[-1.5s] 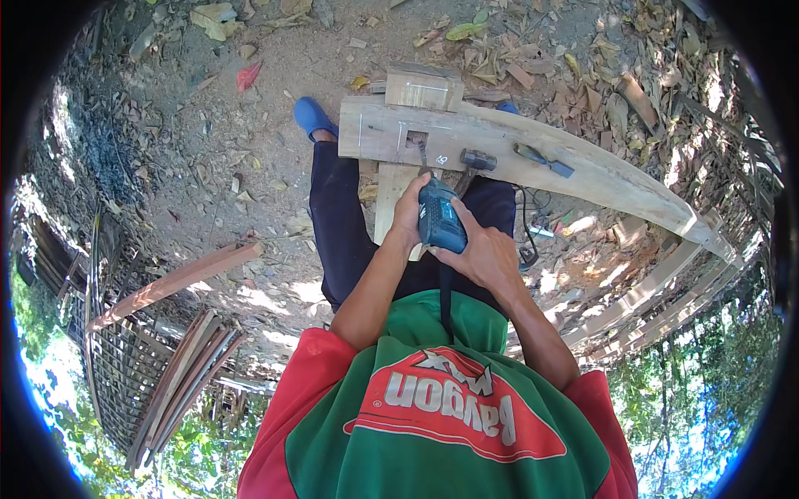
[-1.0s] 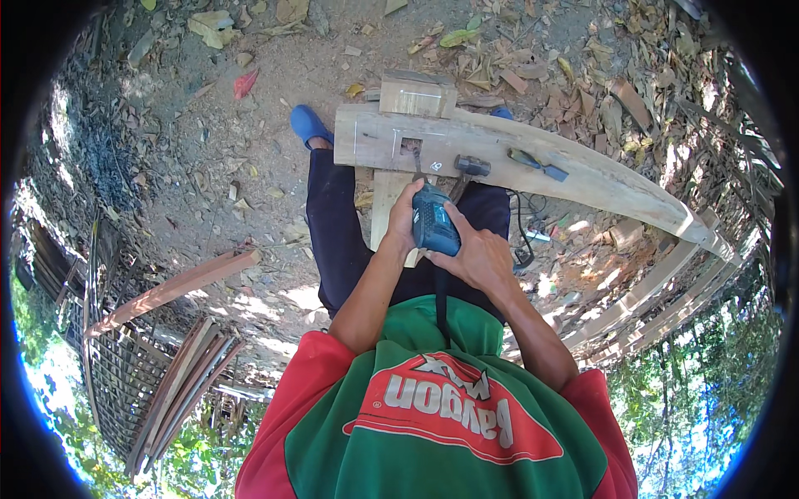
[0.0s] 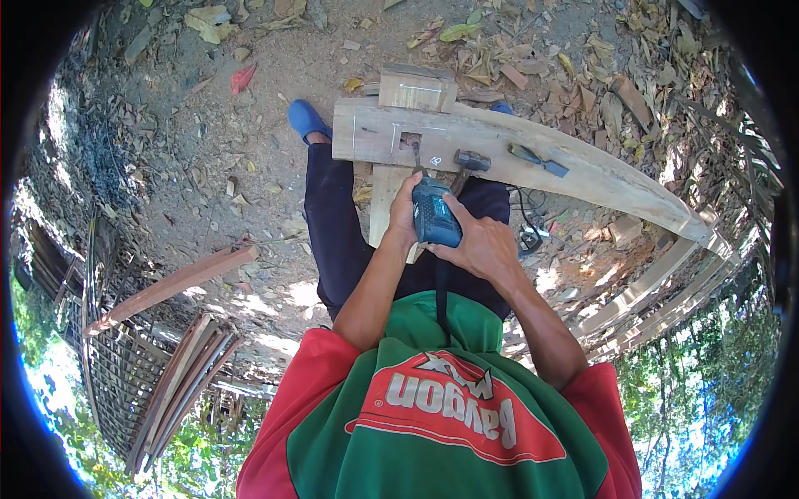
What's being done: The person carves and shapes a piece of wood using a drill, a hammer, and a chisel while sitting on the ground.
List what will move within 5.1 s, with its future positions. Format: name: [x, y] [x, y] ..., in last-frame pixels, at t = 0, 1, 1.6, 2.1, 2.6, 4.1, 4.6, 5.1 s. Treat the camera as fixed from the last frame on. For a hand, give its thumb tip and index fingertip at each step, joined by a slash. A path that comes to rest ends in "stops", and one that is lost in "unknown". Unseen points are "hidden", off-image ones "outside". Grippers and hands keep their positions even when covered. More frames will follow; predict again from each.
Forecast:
blue electric drill: [434, 213] [436, 231] [441, 234] [440, 229] [438, 221] [442, 196] [441, 196] [434, 239]
left hand: [417, 172]/[436, 184] [416, 187]/[436, 198] [421, 183]/[442, 196] [429, 182]/[444, 191] [426, 177]/[444, 186] [426, 160]/[444, 168] [425, 160]/[444, 168] [420, 195]/[436, 203]
right hand: [441, 252]/[453, 198] [437, 275]/[456, 217] [440, 280]/[463, 215] [438, 269]/[463, 208] [437, 261]/[459, 201] [451, 235]/[462, 178] [446, 236]/[462, 180] [435, 286]/[455, 220]

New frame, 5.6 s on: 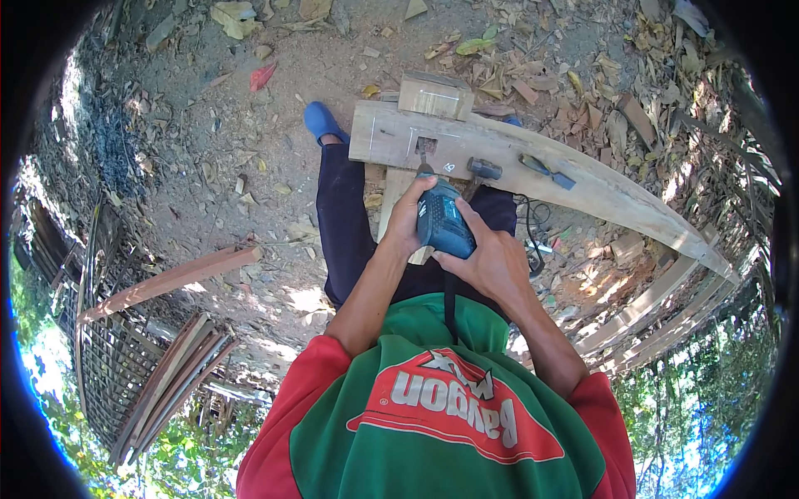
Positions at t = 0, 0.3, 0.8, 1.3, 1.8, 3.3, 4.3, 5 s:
blue electric drill: [443, 221] [441, 216] [440, 200] [442, 224] [443, 228] [441, 200] [443, 187] [450, 208]
left hand: [429, 177]/[443, 186] [430, 176]/[443, 184] [428, 161]/[441, 171] [431, 184]/[444, 190] [430, 186]/[447, 192] [422, 162]/[446, 171] [421, 155]/[449, 164] [432, 168]/[453, 179]
right hand: [446, 261]/[466, 203] [443, 256]/[463, 203] [440, 234]/[462, 184] [447, 263]/[463, 207] [449, 267]/[462, 211] [446, 235]/[462, 184] [456, 223]/[459, 171] [456, 246]/[467, 187]

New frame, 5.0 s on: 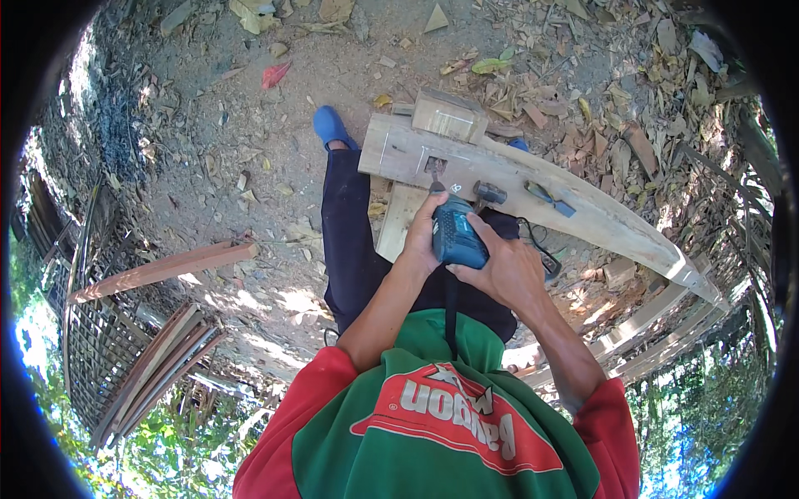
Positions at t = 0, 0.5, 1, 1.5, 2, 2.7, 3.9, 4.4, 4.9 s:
blue electric drill: [457, 233] [460, 241] [460, 251] [463, 255] [460, 250] [450, 232] [472, 261] [459, 263] [452, 258]
left hand: [442, 192]/[461, 204] [450, 200]/[462, 210] [455, 205]/[463, 215] unknown
right hand: [460, 271]/[476, 215] [459, 282]/[480, 230] [456, 285]/[483, 234] [456, 290]/[486, 238] [453, 286]/[485, 237] [447, 266]/[472, 218] [465, 298]/[495, 250] [448, 295]/[484, 250] [441, 291]/[477, 249]

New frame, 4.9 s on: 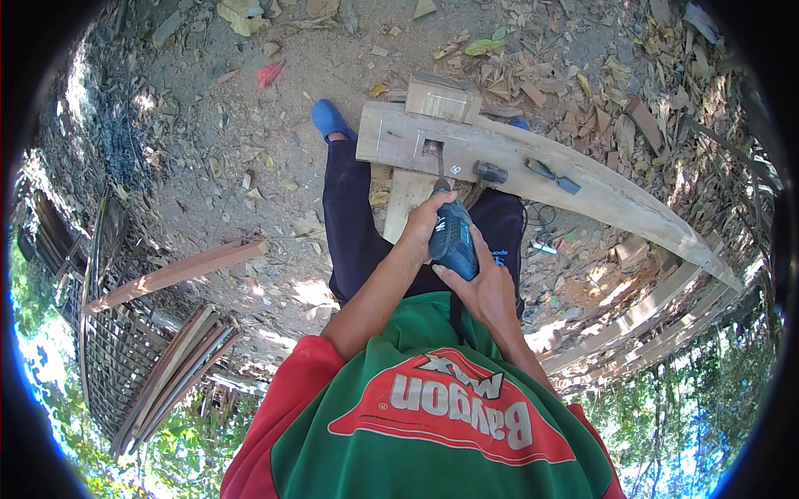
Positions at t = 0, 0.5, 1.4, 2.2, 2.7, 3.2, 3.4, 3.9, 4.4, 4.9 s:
blue electric drill: [452, 238] [450, 218] [451, 248] [448, 233] [447, 223] [444, 219] [443, 217] [446, 244] [442, 221] [445, 220]
left hand: [452, 191]/[458, 205] [448, 174]/[454, 187] [445, 203]/[452, 215] [440, 188]/[447, 201] [439, 181]/[446, 193] [434, 180]/[445, 190] [434, 179]/[446, 188] [437, 201]/[448, 212] [433, 179]/[442, 190] [435, 176]/[444, 187]
right hand: [440, 272]/[477, 228] [441, 248]/[473, 207] [442, 286]/[474, 237] [437, 270]/[470, 223] [440, 262]/[466, 216] [443, 257]/[463, 206] [443, 256]/[464, 207] [445, 288]/[469, 234] [439, 260]/[464, 210] [440, 256]/[466, 206]

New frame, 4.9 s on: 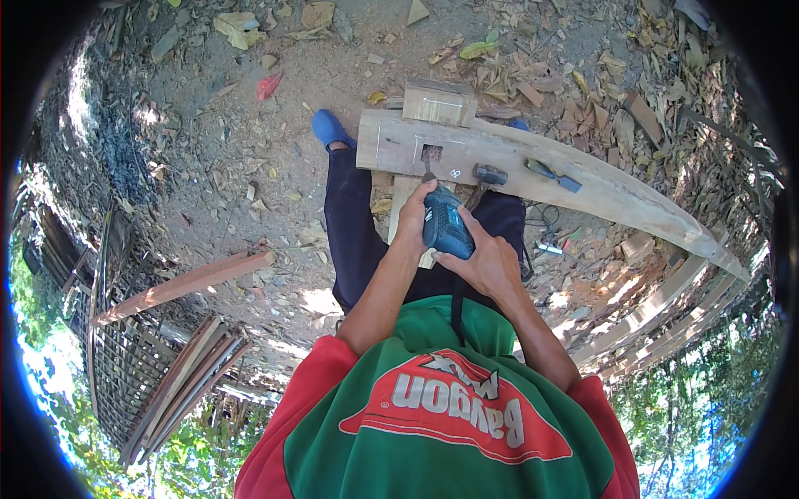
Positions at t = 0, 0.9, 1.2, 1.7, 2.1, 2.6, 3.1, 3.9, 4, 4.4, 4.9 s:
blue electric drill: [446, 223] [449, 229] [443, 235] [438, 213] [446, 233] [458, 239] [454, 240] [453, 239] [452, 241] [453, 231] [459, 251]
left hand: [434, 180]/[444, 190] [433, 189]/[445, 200] [432, 189]/[442, 203] [427, 166]/[439, 179] [430, 203]/[445, 214] [444, 192]/[454, 206] [443, 195]/[451, 208] [441, 194]/[449, 208] [441, 194]/[450, 207] [442, 189]/[450, 202] [448, 202]/[456, 216]
right hand: [442, 259]/[466, 208] [444, 269]/[468, 216] [439, 273]/[465, 222] [436, 242]/[459, 195] [441, 287]/[464, 233] [452, 279]/[480, 227] [447, 279]/[476, 228] [446, 276]/[474, 226] [445, 277]/[473, 228] [446, 268]/[474, 220] [453, 287]/[481, 235]

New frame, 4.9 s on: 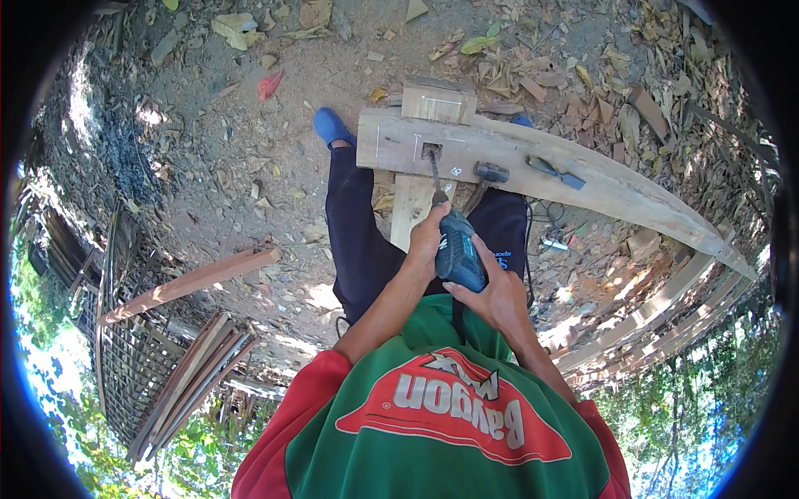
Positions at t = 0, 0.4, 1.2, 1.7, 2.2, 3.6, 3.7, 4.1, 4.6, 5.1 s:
blue electric drill: [458, 251] [455, 246] [455, 250] [454, 250] [455, 249] [457, 247] [459, 246] [475, 235] [454, 226] [497, 273]
left hand: [447, 202]/[456, 215] [444, 200]/[453, 214] [445, 203]/[453, 218] [444, 203]/[452, 216] [444, 202]/[453, 216] [447, 200]/[456, 215] [449, 198]/[457, 212] [463, 187]/[468, 201] [446, 182]/[453, 193] [490, 231]/[480, 225]
right hand: [451, 287]/[480, 236] [449, 285]/[477, 233] [449, 289]/[477, 236] [448, 288]/[478, 236] [449, 288]/[477, 235] [451, 285]/[479, 234] [452, 284]/[481, 232] [470, 272]/[493, 221] [451, 255]/[474, 208] [511, 271]/[523, 233]

